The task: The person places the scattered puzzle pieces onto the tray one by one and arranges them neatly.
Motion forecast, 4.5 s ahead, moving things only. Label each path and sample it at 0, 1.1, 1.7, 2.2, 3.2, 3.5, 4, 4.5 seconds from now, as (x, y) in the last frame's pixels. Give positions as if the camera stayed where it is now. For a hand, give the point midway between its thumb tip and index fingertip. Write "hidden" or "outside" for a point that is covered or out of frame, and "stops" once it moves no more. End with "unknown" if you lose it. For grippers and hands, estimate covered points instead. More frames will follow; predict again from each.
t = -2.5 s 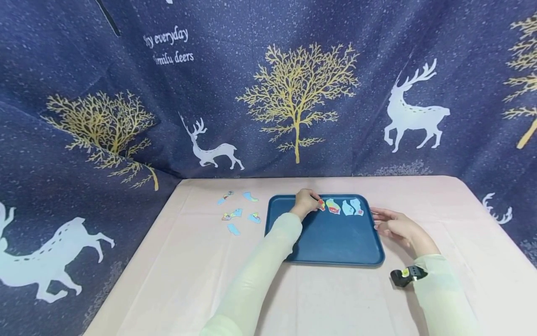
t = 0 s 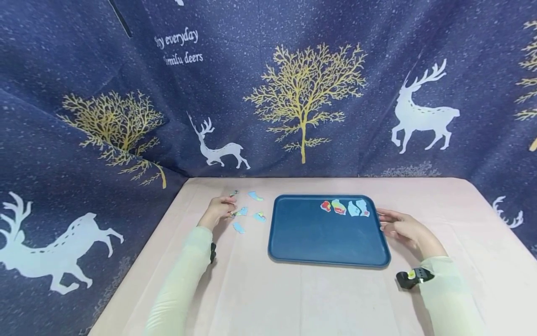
blue puzzle piece with yellow end: (239, 212) (238, 210) (239, 211) (240, 212) (252, 204) (258, 205) (274, 200) (293, 197)
left hand: (234, 204) (234, 213) (234, 212) (236, 211) (247, 202) (255, 200) (272, 195) (291, 192)

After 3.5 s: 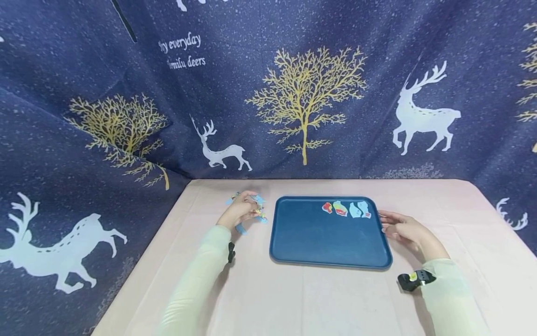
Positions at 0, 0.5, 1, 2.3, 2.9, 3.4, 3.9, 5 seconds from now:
blue puzzle piece with yellow end: (259, 206) (275, 201) (295, 198) (315, 208) stops
left hand: (257, 201) (273, 196) (292, 193) (313, 204) (313, 207) (310, 203) (293, 191) (254, 195)

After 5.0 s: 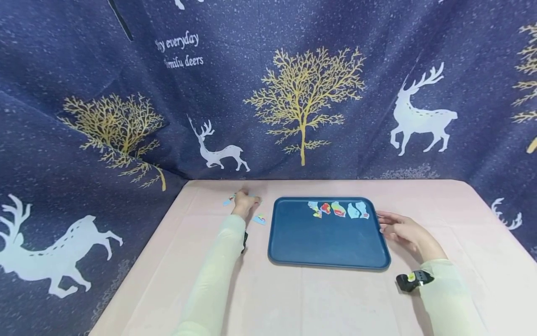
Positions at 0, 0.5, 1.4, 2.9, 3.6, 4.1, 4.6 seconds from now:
curved light blue puzzle piece: hidden (254, 197) (254, 195) (289, 192) (301, 202) (301, 207) (302, 208)
left hand: (252, 195) (253, 198) (249, 195) (285, 189) (297, 200) (298, 204) (298, 205)

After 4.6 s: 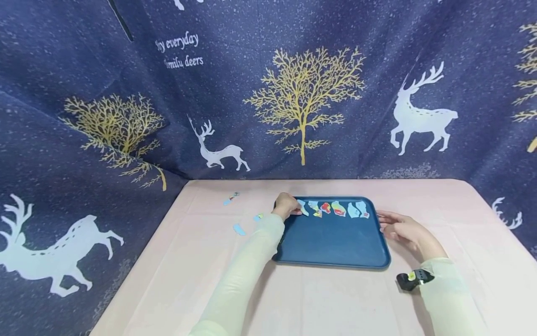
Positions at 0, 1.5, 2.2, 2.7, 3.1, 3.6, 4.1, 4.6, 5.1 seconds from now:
long blue puzzle piece with dark markings: (231, 198) (231, 198) (231, 198) (231, 197) (231, 197) (231, 197) (234, 199) (249, 194) (267, 191)
left hand: (298, 205) (249, 184) (225, 192) (227, 200) (228, 201) (227, 201) (229, 198) (245, 191) (264, 188)

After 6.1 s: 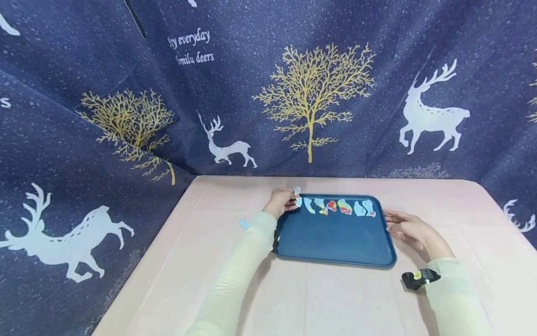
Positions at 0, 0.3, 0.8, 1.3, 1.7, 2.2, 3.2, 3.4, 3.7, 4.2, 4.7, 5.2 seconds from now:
left hand: (295, 194) (295, 198) (295, 201) (293, 202) (291, 201) (290, 196) (263, 209) (262, 212) (263, 215) (263, 215) (264, 214) (264, 205)

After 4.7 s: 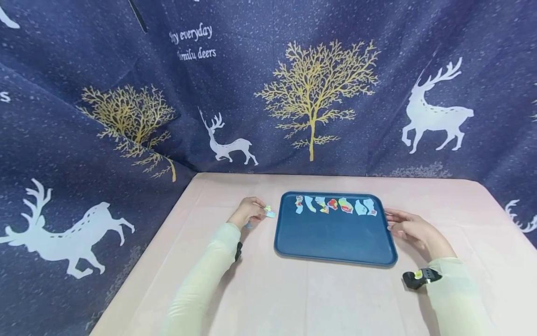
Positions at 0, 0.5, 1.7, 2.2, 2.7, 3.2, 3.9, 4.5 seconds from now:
small blue puzzle piece with yellow patch: (268, 212) (269, 208) (298, 197) (320, 198) (341, 202) (360, 210) (372, 222) hidden
left hand: (265, 212) (265, 203) (294, 195) (316, 195) (338, 198) (358, 208) (370, 219) unknown

